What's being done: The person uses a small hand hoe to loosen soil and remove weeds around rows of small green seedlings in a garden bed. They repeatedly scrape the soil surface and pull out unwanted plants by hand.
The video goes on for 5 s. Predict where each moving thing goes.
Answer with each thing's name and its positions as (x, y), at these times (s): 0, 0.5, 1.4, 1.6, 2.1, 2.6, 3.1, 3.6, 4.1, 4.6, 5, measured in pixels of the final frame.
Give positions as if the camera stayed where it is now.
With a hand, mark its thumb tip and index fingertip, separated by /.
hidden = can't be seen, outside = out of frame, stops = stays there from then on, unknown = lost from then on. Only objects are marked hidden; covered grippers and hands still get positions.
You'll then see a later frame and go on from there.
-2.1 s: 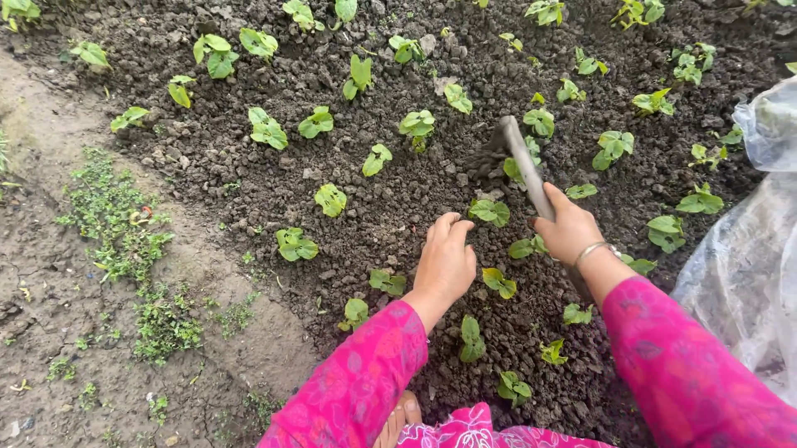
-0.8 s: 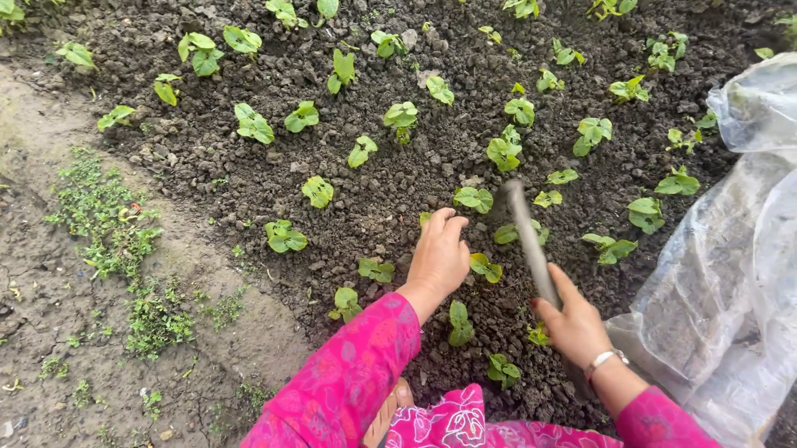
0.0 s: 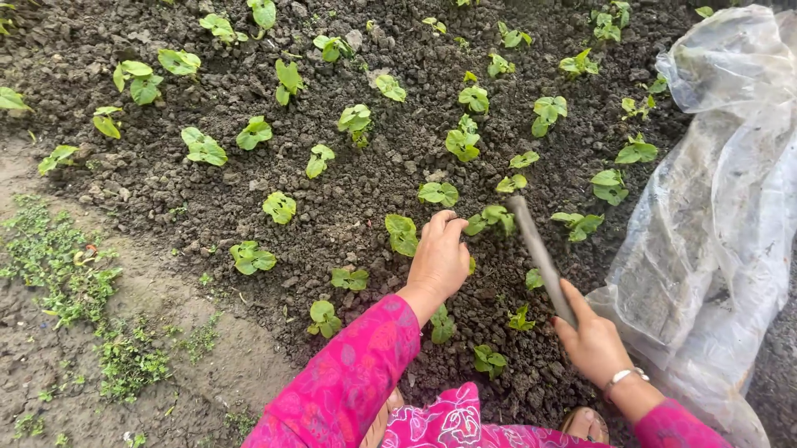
small hand hoe with wooden handle: (545, 268) (565, 252) (589, 205) (568, 215) (566, 207) (580, 184) (614, 190) (633, 208) (606, 211) (568, 236) (544, 204)
left hand: (460, 246)/(465, 224) (460, 247)/(462, 227) (462, 251)/(466, 233) (462, 247)/(466, 229) (474, 241)/(478, 222) (492, 229)/(498, 210) (544, 226)/(545, 206) (562, 267)/(560, 249) (534, 269)/(531, 250) (508, 264)/(504, 244) (505, 277)/(499, 258)
right hand: (558, 323)/(564, 282) (570, 299)/(581, 263) (575, 245)/(597, 213) (548, 248)/(569, 217) (554, 242)/(571, 213) (570, 214)/(582, 184) (609, 228)/(613, 196) (648, 259)/(649, 218) (626, 264)/(623, 223) (599, 286)/(587, 243) (574, 256)/(564, 211)

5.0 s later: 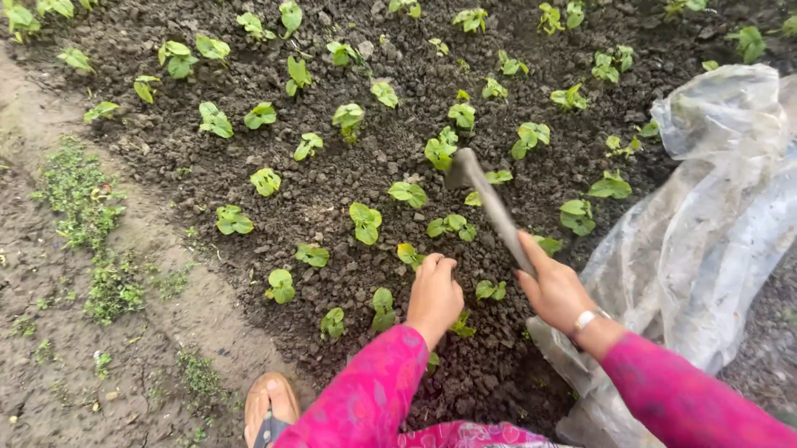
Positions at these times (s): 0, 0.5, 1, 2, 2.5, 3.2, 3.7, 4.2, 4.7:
small hand hoe with wooden handle: (502, 221) (450, 199) (384, 206) (260, 194) (203, 145) (235, 183) (267, 174) (287, 156) (316, 142)
left hand: (453, 284)/(453, 266) (343, 270)/(348, 255) (306, 243)/(306, 223) (234, 215)/(211, 196) (228, 223)/(225, 209) (223, 215)/(226, 210) (234, 203)/(234, 187) (261, 211)/(252, 191) (262, 211)/(261, 204)
right hand: (521, 276)/(520, 232) (479, 236)/(471, 204) (401, 245)/(404, 213) (282, 236)/(293, 213) (226, 188)/(240, 165) (258, 217)/(269, 194) (290, 217)/(300, 189) (305, 213)/(317, 183) (326, 195)/(344, 171)

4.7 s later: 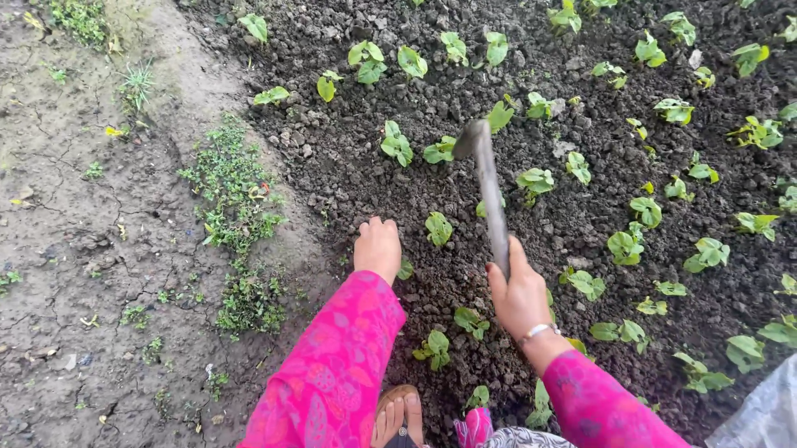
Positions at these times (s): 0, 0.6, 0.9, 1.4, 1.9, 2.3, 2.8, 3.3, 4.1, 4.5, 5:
small hand hoe with wooden handle: (493, 203) (498, 207) (495, 187) (466, 174) (450, 155) (432, 148) (481, 118) (497, 119) (543, 141) (561, 160) (522, 214)
left hand: (388, 243)/(386, 234) (419, 214)/(416, 210) (422, 204)/(424, 195) (420, 228)/(414, 200) (420, 232)/(413, 205) (422, 232)/(415, 206) (430, 234)/(425, 208) (436, 232)/(433, 206) (450, 237)/(449, 213) (453, 241)/(453, 216) (452, 246)/(452, 221)
right hand: (494, 265)/(511, 240) (491, 257)/(510, 234) (486, 220)/(503, 202) (459, 208)/(474, 190) (447, 191)/(461, 173) (437, 179)/(446, 163) (475, 157)/(495, 139) (491, 162)/(510, 140) (539, 180)/(554, 157) (553, 206)/(572, 185) (515, 249)/(530, 231)

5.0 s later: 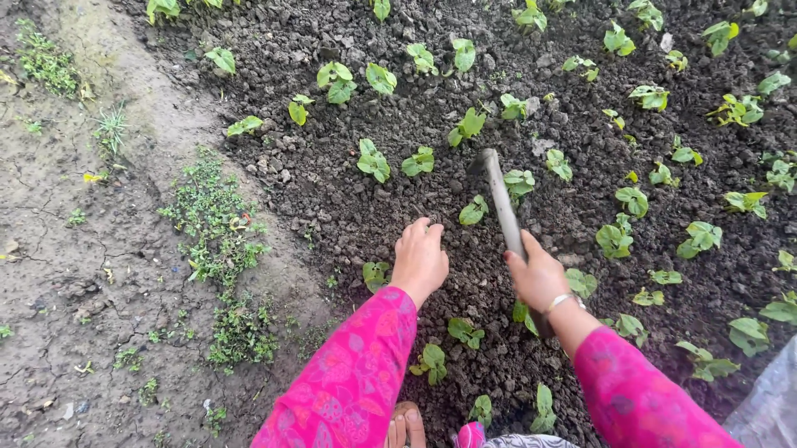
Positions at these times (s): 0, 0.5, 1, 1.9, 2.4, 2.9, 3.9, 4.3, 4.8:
small hand hoe with wooden handle: (507, 218) (523, 237) (556, 244) (612, 251) (588, 258) (579, 252) (567, 247) (527, 219) (488, 226)
thin pale weed stem: hidden hidden hidden (508, 213) (508, 213) (508, 213) (499, 219) (417, 200) (306, 244)
left hand: (442, 255)/(440, 230) (437, 269)/(438, 243) (451, 272)/(457, 248) (463, 283)/(467, 257) (473, 284)/(478, 258) (495, 258)/(495, 238) (494, 225)/(493, 231) (401, 215)/(406, 214) (409, 252)/(411, 222)
right hand: (502, 254)/(517, 233) (533, 285)/(545, 257) (560, 310)/(577, 273) (602, 305)/(623, 282) (581, 292)/(596, 274) (574, 287)/(587, 270) (560, 305)/(577, 280) (527, 280)/(542, 248) (496, 274)/(505, 242)

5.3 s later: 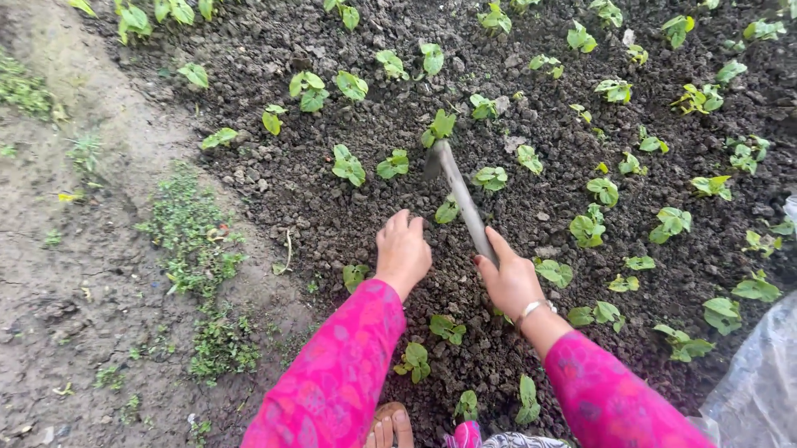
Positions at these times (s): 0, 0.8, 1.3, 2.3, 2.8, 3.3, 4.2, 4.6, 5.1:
small hand hoe with wooden handle: (468, 212) (438, 233) (422, 231) (401, 253) (416, 248) (413, 233) (469, 203) (500, 189) (516, 201)
left hand: (421, 246)/(420, 223) (388, 267)/(377, 241) (364, 252)/(370, 243) (348, 264)/(340, 246) (347, 247)/(340, 220) (353, 258)/(347, 235) (402, 221)/(402, 206) (437, 240)/(438, 214) (460, 259)/(462, 236)
right hand: (479, 260)/(487, 230) (463, 292)/(466, 257) (454, 297)/(453, 260) (440, 305)/(433, 273) (451, 308)/(449, 273) (450, 308)/(451, 266) (476, 266)/(488, 234) (496, 246)/(514, 216) (519, 240)/(531, 216)

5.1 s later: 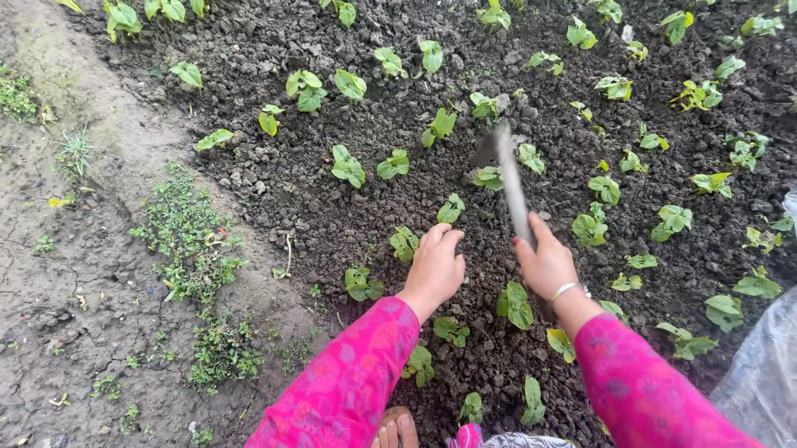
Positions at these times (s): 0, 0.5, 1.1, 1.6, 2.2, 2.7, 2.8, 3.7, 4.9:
small hand hoe with wooden handle: (516, 199) (536, 195) (562, 158) (535, 166) (507, 198) (510, 200) (496, 215) (474, 213) (419, 188)
left hand: (460, 258)/(461, 235) (469, 262)/(471, 247) (488, 256)/(490, 242) (485, 257)/(486, 243) (479, 265)/(481, 251) (465, 269)/(465, 254) (467, 268)/(466, 252) (441, 264)/(444, 241) (376, 250)/(357, 234)
right hand: (519, 238)/(530, 214) (534, 223)/(547, 203) (555, 187)/(572, 172) (530, 191)/(542, 174) (517, 261)/(527, 229) (523, 266)/(531, 235) (514, 265)/(519, 238) (484, 255)/(490, 226) (437, 236)/(437, 202)

